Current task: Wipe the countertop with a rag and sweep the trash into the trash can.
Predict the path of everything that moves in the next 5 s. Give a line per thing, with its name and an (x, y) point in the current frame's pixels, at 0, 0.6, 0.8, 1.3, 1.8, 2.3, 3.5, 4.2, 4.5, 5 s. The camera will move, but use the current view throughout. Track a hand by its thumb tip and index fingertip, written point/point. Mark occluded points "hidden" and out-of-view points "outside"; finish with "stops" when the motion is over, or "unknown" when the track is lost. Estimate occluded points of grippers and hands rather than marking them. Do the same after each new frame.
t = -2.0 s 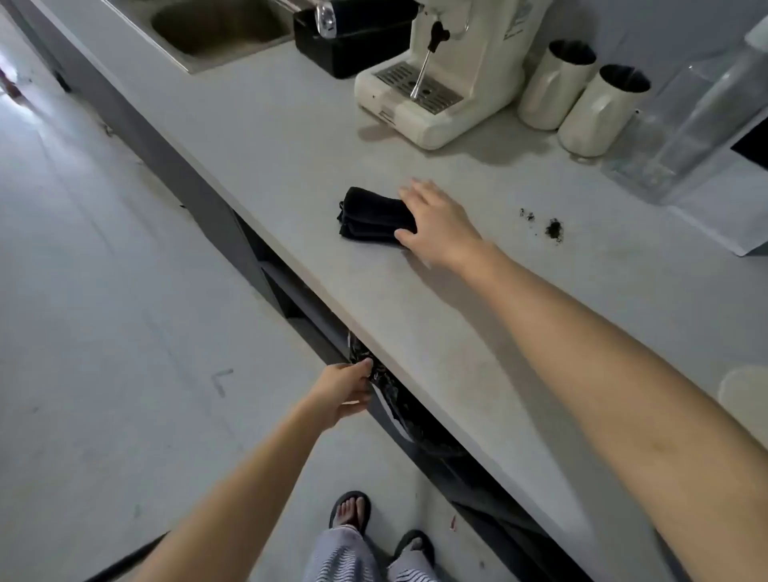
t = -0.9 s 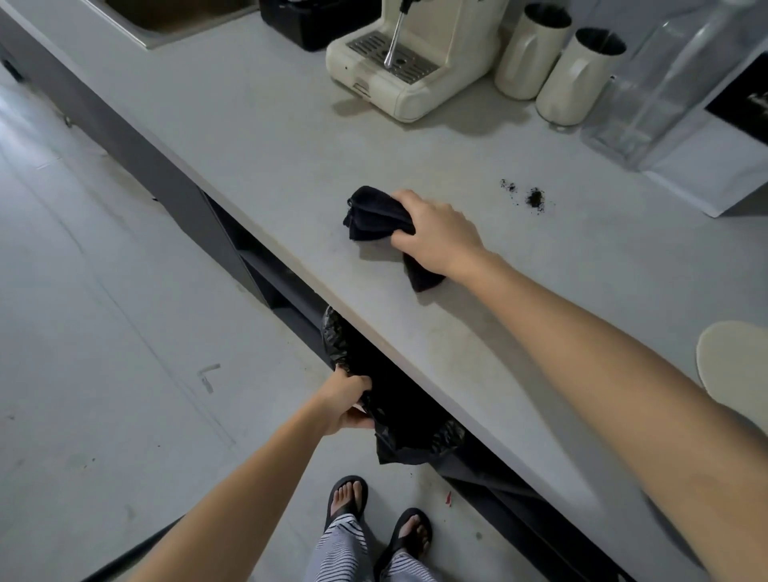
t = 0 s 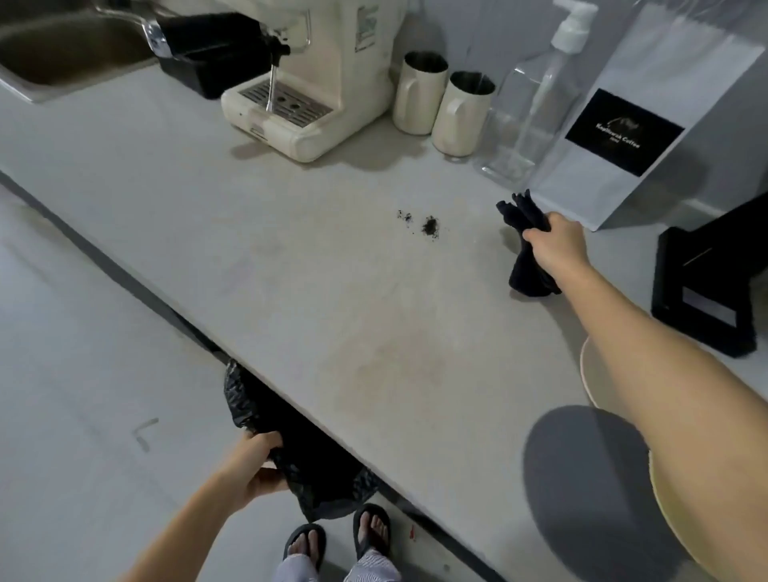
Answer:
dark rag: (529, 245) (452, 204) (424, 212) (334, 270) (252, 359) (304, 330) (450, 290) (526, 250) (473, 267) (377, 330)
trash can with black liner: (300, 446) (300, 446) (301, 447) (296, 445) (292, 439) (293, 441) (290, 448) (306, 456) (306, 455) (309, 464)
left hand: (281, 445)/(285, 435) (283, 446)/(288, 432) (282, 446)/(288, 432) (276, 452)/(284, 433) (265, 454)/(275, 434) (262, 455)/(274, 435) (257, 456)/(270, 434) (289, 457)/(299, 445) (287, 462)/(297, 445) (273, 477)/(285, 456)
right hand: (530, 230)/(530, 225) (450, 198)/(448, 186) (422, 206)/(414, 188) (332, 270)/(322, 251) (254, 360)/(243, 333) (294, 321)/(282, 295) (445, 281)/(439, 259) (528, 245)/(524, 228) (477, 265)/(471, 246) (384, 330)/(377, 304)

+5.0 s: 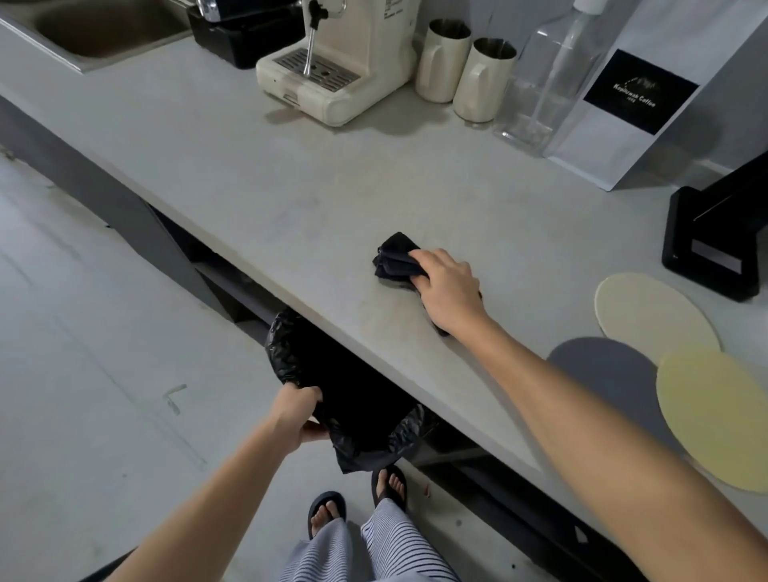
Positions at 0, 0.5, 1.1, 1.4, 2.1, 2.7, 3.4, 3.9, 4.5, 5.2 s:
dark rag: (409, 271) (330, 328) (475, 265) (509, 266) (418, 285) (565, 239) (380, 238) (498, 215) (425, 261) (460, 252)
left hand: (316, 403)/(323, 388) (299, 412)/(309, 399) (299, 406)/(309, 392) (303, 404)/(315, 388) (303, 402)/(313, 389) (314, 395)/(328, 382) (318, 389)/(330, 377) (318, 387)/(331, 376) (314, 385)/(324, 378) (304, 390)/(309, 382)
right hand: (417, 269)/(409, 249) (334, 323)/(326, 299) (471, 254)/(467, 233) (511, 260)/(511, 243) (417, 274)/(410, 252) (584, 223)/(593, 223) (387, 237)/(377, 219) (499, 210)/(492, 190) (432, 267)/(428, 244) (458, 240)/(458, 221)

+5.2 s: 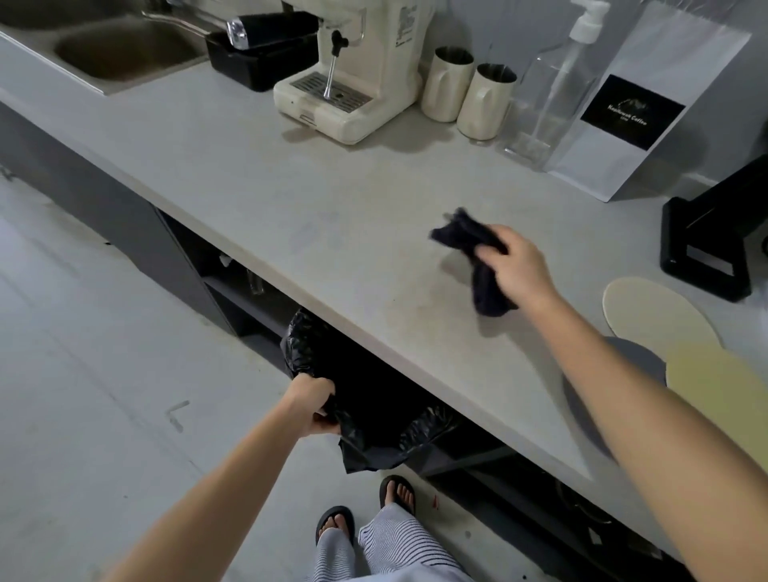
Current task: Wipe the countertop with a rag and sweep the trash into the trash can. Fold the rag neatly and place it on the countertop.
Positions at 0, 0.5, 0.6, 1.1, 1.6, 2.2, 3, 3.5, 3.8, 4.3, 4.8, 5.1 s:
dark rag: (478, 259) (364, 302) (347, 316) (503, 251) (357, 313) (549, 264) (338, 327) (370, 293) (377, 261) (343, 223) (339, 216) (328, 218)
trash can with black liner: (362, 398) (361, 397) (360, 396) (348, 390) (352, 388) (366, 400) (358, 403) (344, 380) (332, 359) (322, 346) stops
left hand: (329, 396)/(332, 389) (324, 397)/(325, 389) (322, 396)/(324, 388) (315, 394)/(322, 385) (320, 394)/(328, 384) (335, 411)/(343, 403) (332, 406)/(337, 401) (316, 381)/(321, 377) (311, 355)/(315, 351) (265, 292)/(253, 307) (302, 174)/(310, 176) (290, 178)/(290, 181)
right hand: (477, 248)/(475, 231) (369, 300)/(362, 279) (348, 308)/(337, 287) (500, 240)/(497, 227) (360, 300)/(352, 279) (551, 252)/(546, 239) (341, 319)/(336, 297) (365, 274)/(354, 266) (369, 238)/(362, 233) (332, 194)/(325, 192) (338, 176)/(319, 184) (345, 168)/(337, 183)

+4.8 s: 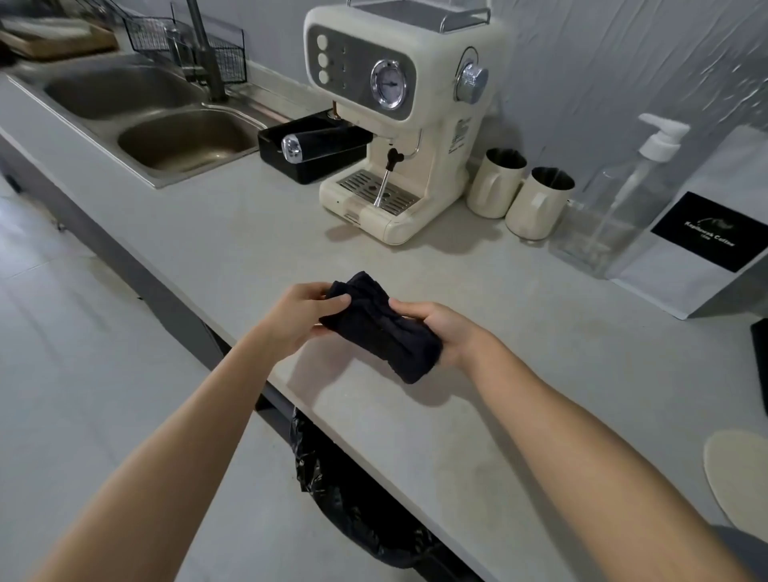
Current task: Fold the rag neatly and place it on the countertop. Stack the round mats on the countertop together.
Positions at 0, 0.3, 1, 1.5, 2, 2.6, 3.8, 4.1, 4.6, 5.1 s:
dark rag: (380, 326) (367, 325) (357, 327) (349, 316) stops
gray round mat: (742, 550) (742, 550) (742, 550) (742, 550) (742, 550) (742, 550) (742, 550) (742, 550) (742, 550) outside
left hand: (348, 300)/(355, 296) (334, 300)/(332, 296) (312, 302)/(303, 292) (471, 327)/(472, 321) (646, 522)/(641, 520) (700, 546)/(739, 573) outside (708, 571)/outside (673, 561)/outside (693, 570)/(712, 577)
right hand: (387, 301)/(367, 314) (394, 291)/(385, 307) (415, 317)/(419, 319) (651, 423)/(674, 465) outside outside outside outside outside outside

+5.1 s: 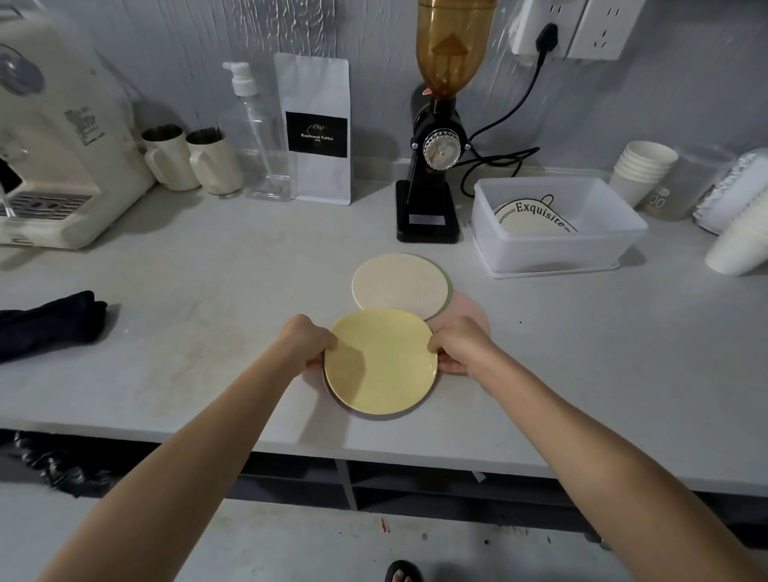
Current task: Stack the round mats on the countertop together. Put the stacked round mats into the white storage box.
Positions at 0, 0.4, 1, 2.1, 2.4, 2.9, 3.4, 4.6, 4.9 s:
yellow round mat: (380, 361) (397, 304) (401, 292) (403, 291) (417, 283) (432, 333) (432, 333) (460, 296) (520, 218)
gray round mat: (379, 414) (398, 353) (397, 320) (397, 320) (412, 316) (429, 373) (428, 373) (446, 332) (515, 251)
green round mat: (450, 292) hidden hidden (449, 281) (468, 274) hidden hidden hidden hidden
left hand: (327, 349)/(321, 344) (349, 292)/(348, 288) (349, 286)/(348, 281) (363, 277)/(358, 269) (374, 267)/(368, 258) (383, 324)/(375, 312) (383, 316)/(379, 306) (419, 265)/(419, 265) (478, 183)/(477, 178)
right hand: (430, 347)/(427, 343) (446, 292)/(442, 289) (450, 278)/(452, 265) (442, 270)/(450, 261) (458, 258)/(466, 251) (487, 318)/(492, 316) (475, 325)/(488, 322) (503, 284)/(513, 278) (571, 199)/(581, 189)

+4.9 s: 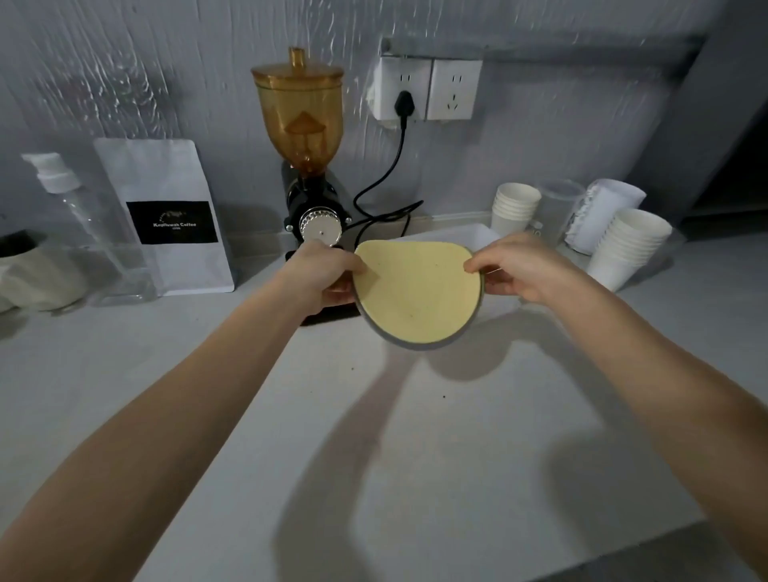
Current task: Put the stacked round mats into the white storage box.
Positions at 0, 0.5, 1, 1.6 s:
yellow round mat: (418, 290) (444, 245) (436, 269) (432, 275)
gray round mat: (418, 346) (450, 289) hidden hidden
left hand: (363, 270)/(360, 268) (397, 241)/(407, 236) (393, 262)/(396, 266) (402, 268)/(408, 273)
right hand: (461, 270)/(468, 260) (473, 235)/(479, 225) (466, 269)/(469, 261) (470, 278)/(476, 268)

